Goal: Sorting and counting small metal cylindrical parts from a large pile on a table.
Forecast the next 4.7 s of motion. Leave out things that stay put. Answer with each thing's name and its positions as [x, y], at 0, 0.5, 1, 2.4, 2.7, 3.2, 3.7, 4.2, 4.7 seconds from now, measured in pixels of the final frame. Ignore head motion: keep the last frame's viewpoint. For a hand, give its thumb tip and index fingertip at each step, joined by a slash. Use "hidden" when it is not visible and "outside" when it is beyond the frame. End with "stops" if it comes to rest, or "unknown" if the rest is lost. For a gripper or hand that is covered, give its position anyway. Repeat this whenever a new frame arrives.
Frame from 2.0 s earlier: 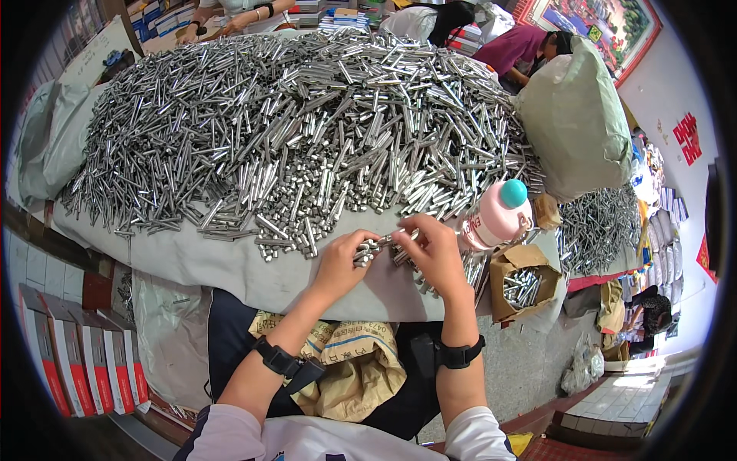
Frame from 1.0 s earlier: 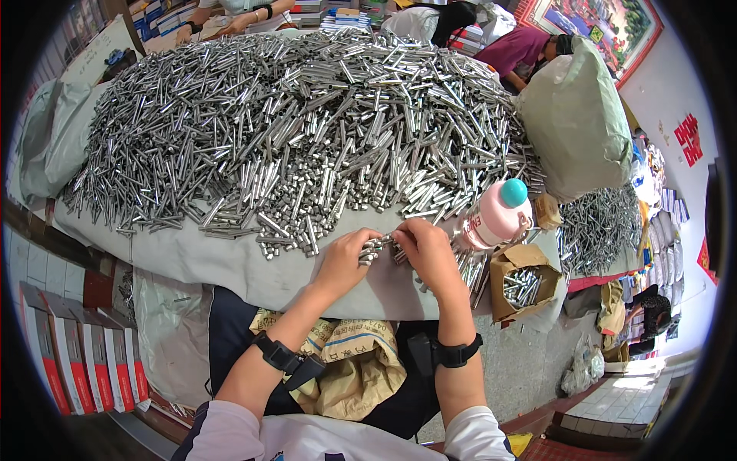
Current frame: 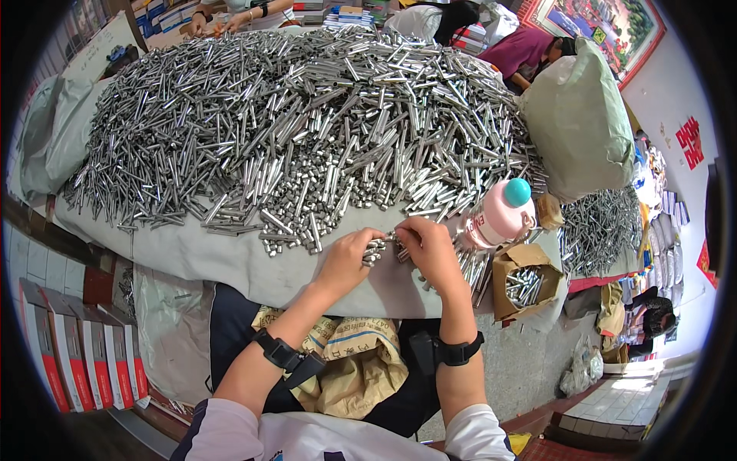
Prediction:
right hand: [402, 242]/[400, 228] [407, 240]/[403, 232] [407, 213]/[404, 207] [401, 243]/[396, 229] [401, 243]/[396, 229] [401, 240]/[398, 226] [401, 242]/[402, 232] [403, 241]/[401, 232] [403, 242]/[407, 236]

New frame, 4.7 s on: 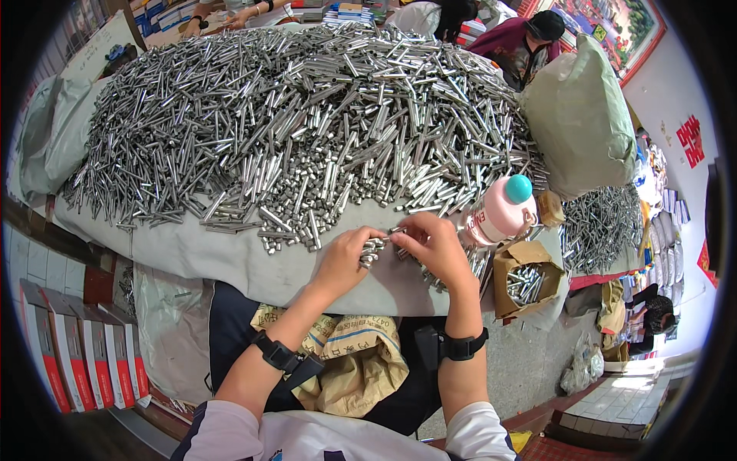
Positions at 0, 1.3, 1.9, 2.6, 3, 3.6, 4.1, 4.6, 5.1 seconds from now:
right hand: [403, 239]/[407, 233] [380, 185]/[385, 178] [410, 234]/[405, 224] [404, 238]/[403, 231] [409, 237]/[414, 233] [411, 237]/[413, 228] [403, 242]/[405, 235] [397, 239]/[403, 236] [389, 210]/[390, 198]

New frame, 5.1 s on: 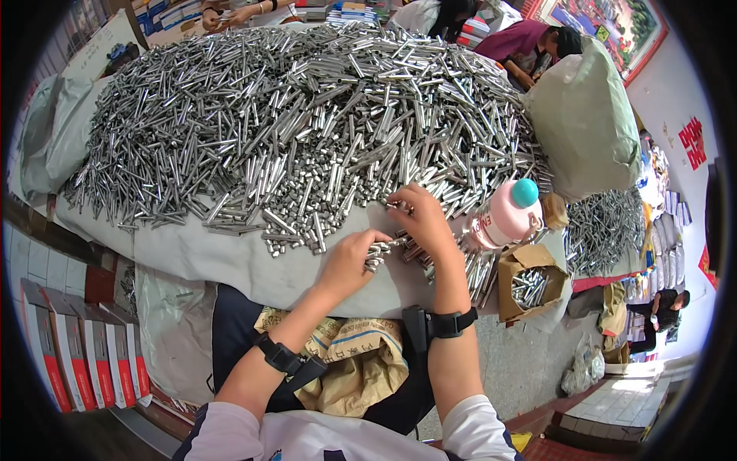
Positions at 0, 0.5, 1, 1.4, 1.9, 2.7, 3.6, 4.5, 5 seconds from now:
right hand: [395, 212]/[395, 200] [395, 210]/[391, 202] [393, 214]/[388, 205] [408, 200]/[402, 190] [406, 247]/[405, 235] [398, 239]/[402, 236] [405, 245]/[408, 238] [395, 242]/[402, 242] [388, 238]/[398, 238]

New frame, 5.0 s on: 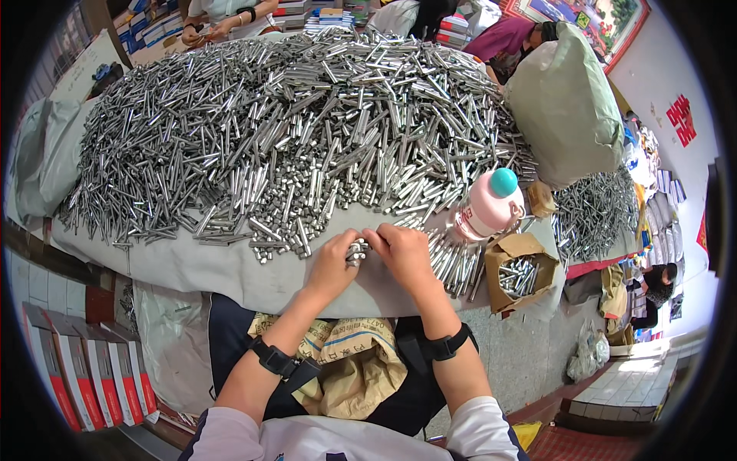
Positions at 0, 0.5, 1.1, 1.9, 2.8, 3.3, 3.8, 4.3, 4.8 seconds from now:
few shiny metal tubes: hidden hidden hidden hidden hidden hidden hidden [423, 197] [366, 221]
left hand: [355, 256]/[359, 241] [351, 256]/[360, 238] [362, 242]/[361, 230] stops
right hand: [370, 238]/[381, 238] [381, 247]/[376, 237] [379, 232]/[375, 224] [428, 228]/[426, 222] [434, 218]/[424, 199] [423, 210]/[414, 202] [426, 211]/[418, 203] [420, 201]/[418, 191] [362, 233]/[364, 219]

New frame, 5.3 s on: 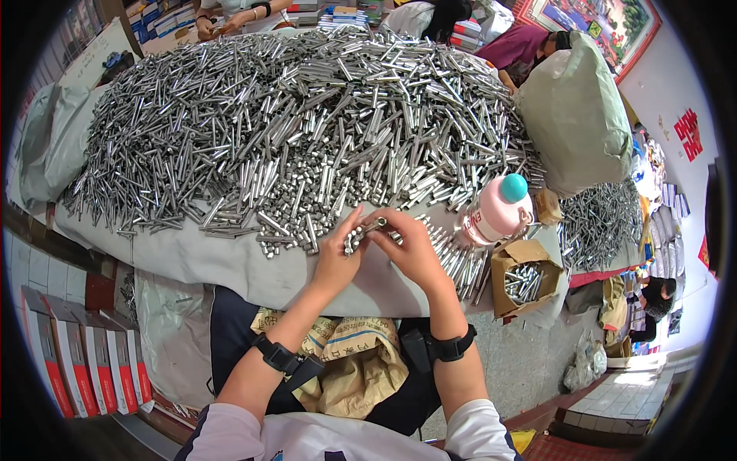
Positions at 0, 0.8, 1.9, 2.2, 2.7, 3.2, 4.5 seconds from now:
right hand: [371, 235]/[372, 220] [369, 226]/[366, 210] [362, 228]/[356, 209] [357, 223]/[355, 213] [439, 203]/[438, 193] [440, 211]/[429, 198] [431, 200]/[452, 170]

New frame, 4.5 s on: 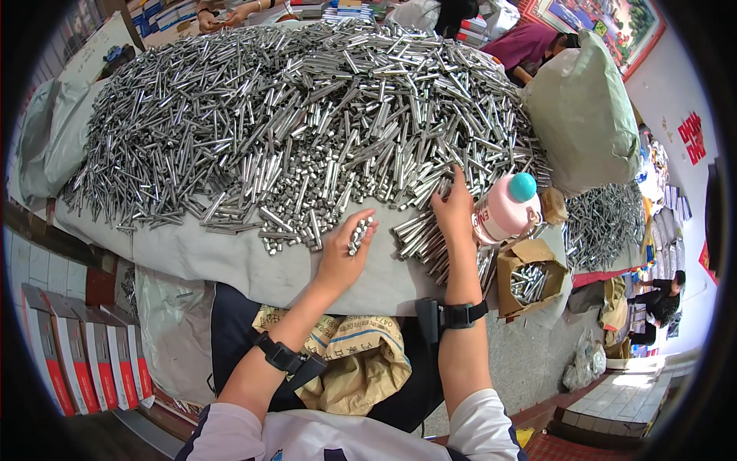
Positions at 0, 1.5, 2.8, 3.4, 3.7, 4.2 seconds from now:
bundle of metal tubes: [359, 234] [361, 235] [361, 241] [353, 248] stops
few shiny metal tubes: [444, 187] [385, 208] [376, 224] [368, 232] [367, 231] [360, 232]
left hand: [370, 229]/[370, 213] [371, 234]/[373, 208] [371, 241]/[371, 211] [362, 252]/[367, 215] [362, 253]/[369, 219] [362, 246]/[364, 216]
right hand: [436, 196]/[457, 166] [377, 218]/[383, 201] [373, 237]/[373, 216] [369, 244]/[368, 224] [369, 244]/[367, 226] [358, 245]/[354, 219]

